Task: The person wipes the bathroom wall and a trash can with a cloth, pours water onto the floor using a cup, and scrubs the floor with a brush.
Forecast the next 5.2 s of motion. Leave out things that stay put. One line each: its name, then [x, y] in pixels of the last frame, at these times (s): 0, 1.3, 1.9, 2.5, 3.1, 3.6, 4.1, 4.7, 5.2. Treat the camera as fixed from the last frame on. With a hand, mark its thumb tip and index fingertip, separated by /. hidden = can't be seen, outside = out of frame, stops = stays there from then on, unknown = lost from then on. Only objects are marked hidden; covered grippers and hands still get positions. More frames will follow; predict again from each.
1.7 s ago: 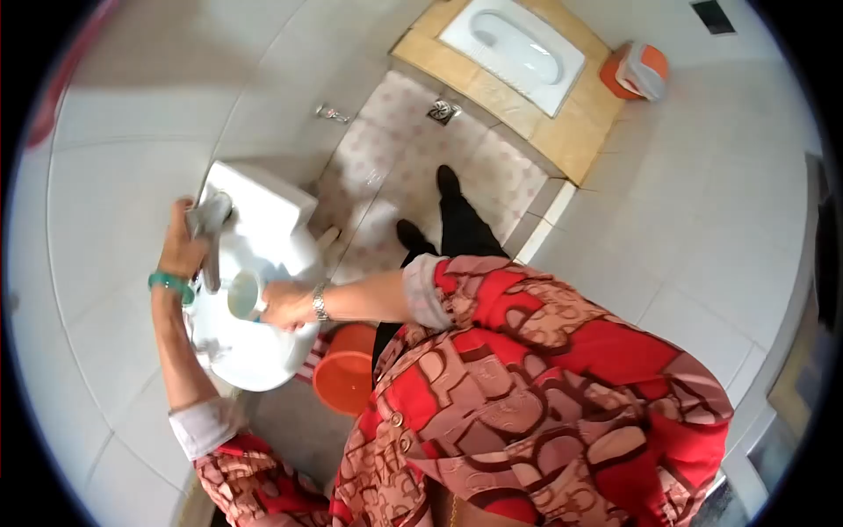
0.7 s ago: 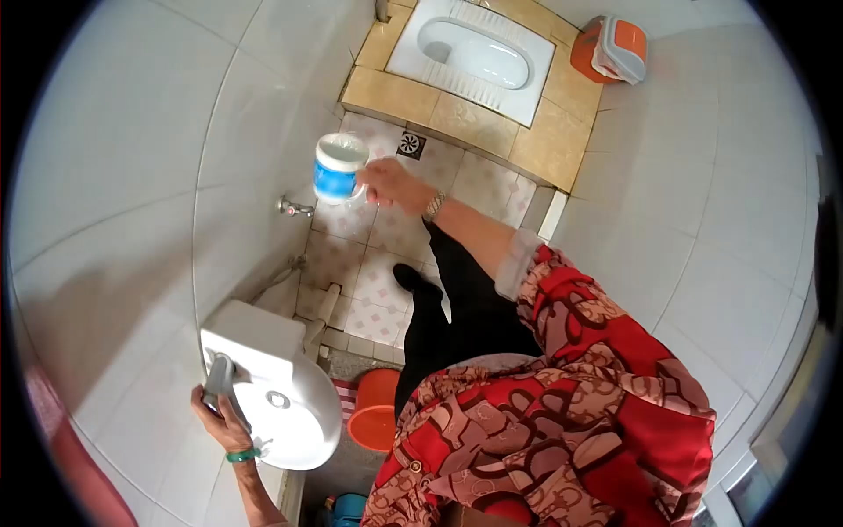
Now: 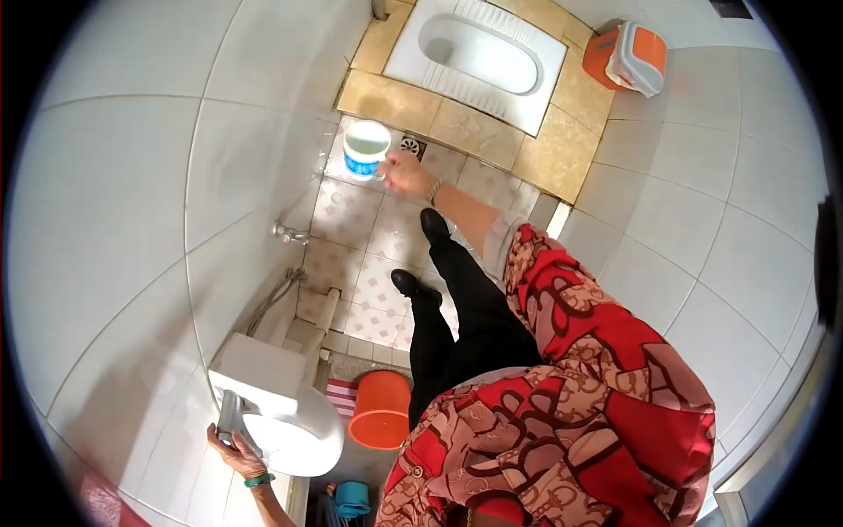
white and blue plastic cup: [366, 149] [517, 217] [585, 236] [394, 290] [294, 462] [284, 443] [265, 451] [242, 473] [242, 474]
white cloth: [263, 461] [263, 461] [263, 461] [263, 461] [263, 461] [244, 455] [277, 499] [324, 483] [311, 468]
left hand: [233, 429]/[211, 424] [231, 429]/[211, 422] [232, 429]/[210, 422] [231, 424]/[210, 415] [288, 493]/[283, 483] [260, 465]/[243, 471] [282, 517]/[277, 505] [317, 505]/[310, 490] [299, 495]/[290, 476]
right hand: [380, 166]/[386, 177] [518, 229]/[520, 237] [585, 218]/[585, 222] [435, 302]/[442, 308] [315, 485]/[317, 477] [300, 462]/[303, 452] [283, 468]/[285, 462] [255, 484]/[241, 471] [288, 447]/[291, 442]

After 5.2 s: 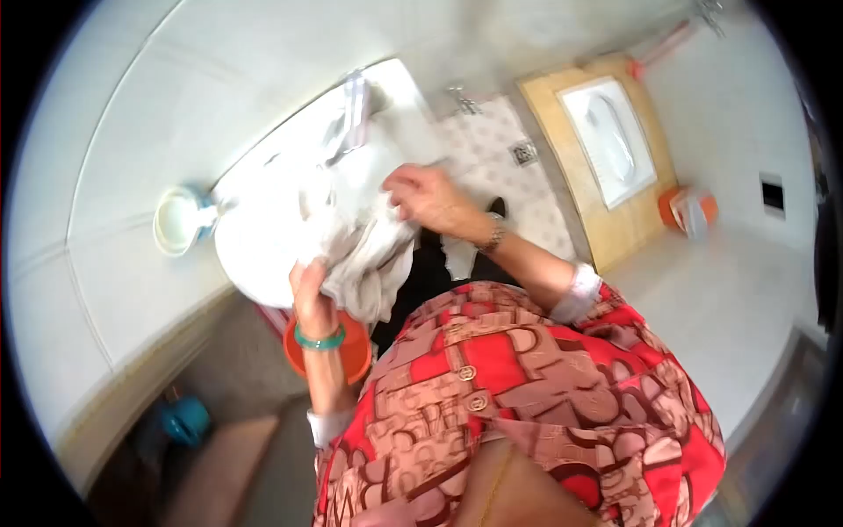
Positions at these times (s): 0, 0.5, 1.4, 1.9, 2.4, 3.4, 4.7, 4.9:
white cloth: [361, 250] [560, 203] [628, 139] [640, 107] [646, 87] [628, 122] [618, 132] [614, 130]
red long-handled brush: [657, 53] [657, 53] [657, 53] [657, 53] [683, 37] [595, 233] [578, 180] [574, 224]
left hand: [316, 264]/[326, 231] [563, 175]/[558, 189] [643, 127]/[635, 126] [653, 107]/[648, 103] [655, 84]/[649, 81] [639, 114]/[634, 115] [630, 127]/[625, 127] [625, 123]/[621, 123]
right hand: [392, 187]/[387, 192] [579, 211]/[571, 219] [670, 189]/[662, 185] [686, 83]/[678, 78] [683, 37]/[676, 33] [630, 212]/[625, 212] [604, 184]/[600, 188] [606, 214]/[604, 218]

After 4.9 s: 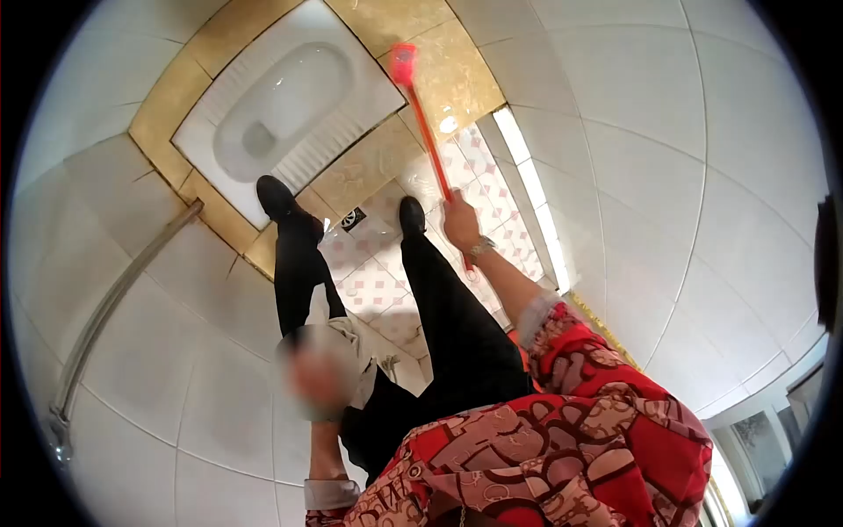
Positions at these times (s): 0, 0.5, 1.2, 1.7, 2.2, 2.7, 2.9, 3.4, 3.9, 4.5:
white cloth: [342, 358] [323, 347] [312, 347] [313, 349] [304, 348] [296, 348] [297, 347] [313, 352] [320, 358] [314, 354]
red long-handled brush: [432, 149] [440, 103] [419, 72] [429, 91] [397, 39] [371, 26] [331, 45] [443, 127] [390, 187] [403, 181]
left hand: [319, 357]/[317, 347] [307, 348]/[305, 341] [300, 351]/[299, 342] [295, 351]/[290, 343] [291, 353]/[287, 344] [282, 355]/[280, 344] [284, 355]/[282, 345] [294, 358]/[292, 348] stops
right hand: [445, 201]/[450, 199] [454, 131]/[461, 118] [427, 109]/[432, 97] [437, 125]/[441, 114] [393, 68]/[402, 61] [365, 61]/[373, 51] [317, 71]/[323, 62] [426, 164]/[434, 164] [398, 233]/[407, 223] [397, 229]/[405, 224]

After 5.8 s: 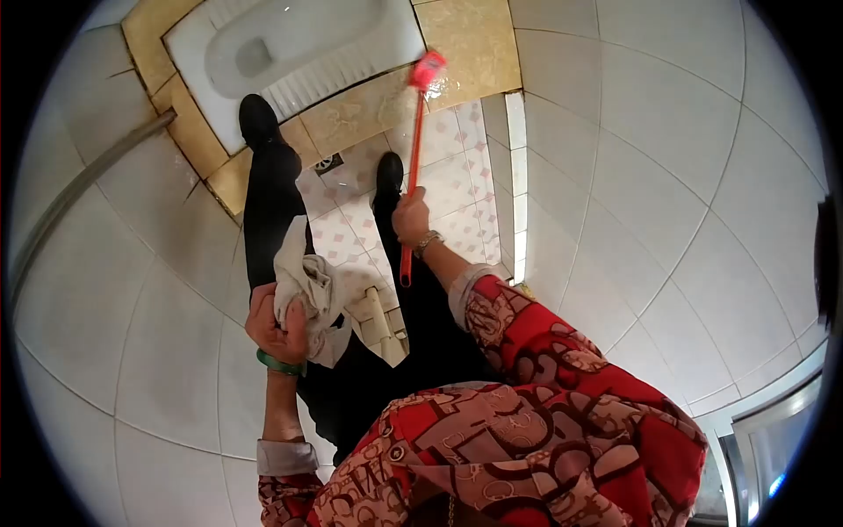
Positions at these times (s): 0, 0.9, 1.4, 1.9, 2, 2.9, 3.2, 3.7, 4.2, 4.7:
white cloth: [311, 296] [309, 298] [293, 297] [264, 296] [264, 301] [375, 367] [369, 367] [363, 368] [394, 360] [443, 363]
red long-handled brush: [415, 158] [473, 76] [410, 35] outside [310, 25] [350, 210] [369, 177] [406, 186] [381, 206] [367, 247]
left hand: [296, 302]/[292, 293] [291, 304]/[285, 296] [275, 306]/[270, 294] [248, 309]/[242, 296] [249, 312]/[243, 299] [356, 378]/[360, 369] [347, 374]/[353, 364] [336, 371]/[345, 372] [366, 366]/[374, 357] [414, 379]/[420, 368]
right hand: [403, 194]/[412, 195] [450, 104]/[457, 104] [398, 64]/[408, 64] [352, 12]/[365, 6] [343, 49]/[352, 40] [365, 235]/[371, 226] [368, 193]/[372, 200] [429, 218]/[431, 204] [389, 235]/[395, 227] [387, 262]/[389, 252]

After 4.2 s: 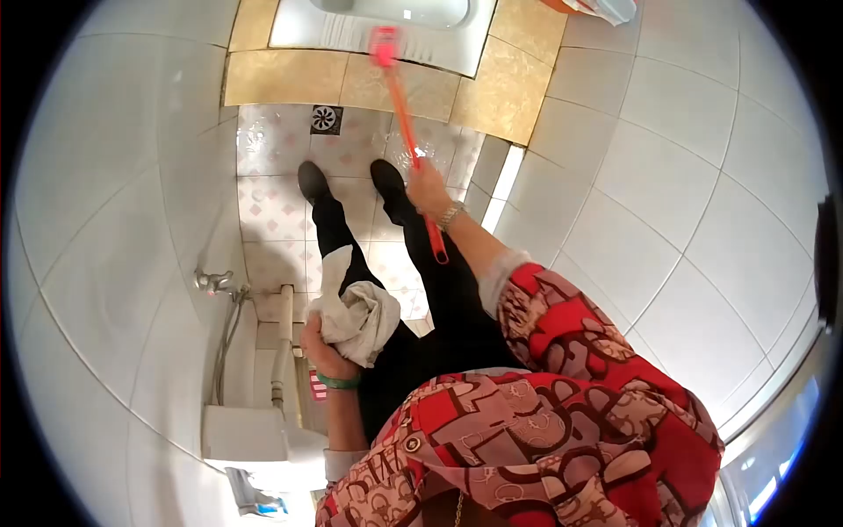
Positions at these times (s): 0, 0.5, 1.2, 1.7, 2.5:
white cloth: [357, 316] [416, 346] [396, 402] [392, 416] [400, 404]
red long-handled brush: [408, 138] [371, 173] [373, 256] [314, 305] [220, 291]
left hand: [312, 314]/[329, 305] [370, 359]/[382, 347] [360, 411]/[370, 396] [362, 428]/[366, 406] [381, 417]/[380, 398]
right hand: [401, 172]/[407, 170] [384, 200]/[388, 192] [379, 268]/[387, 270] [326, 315]/[329, 316] [209, 285]/[209, 284]

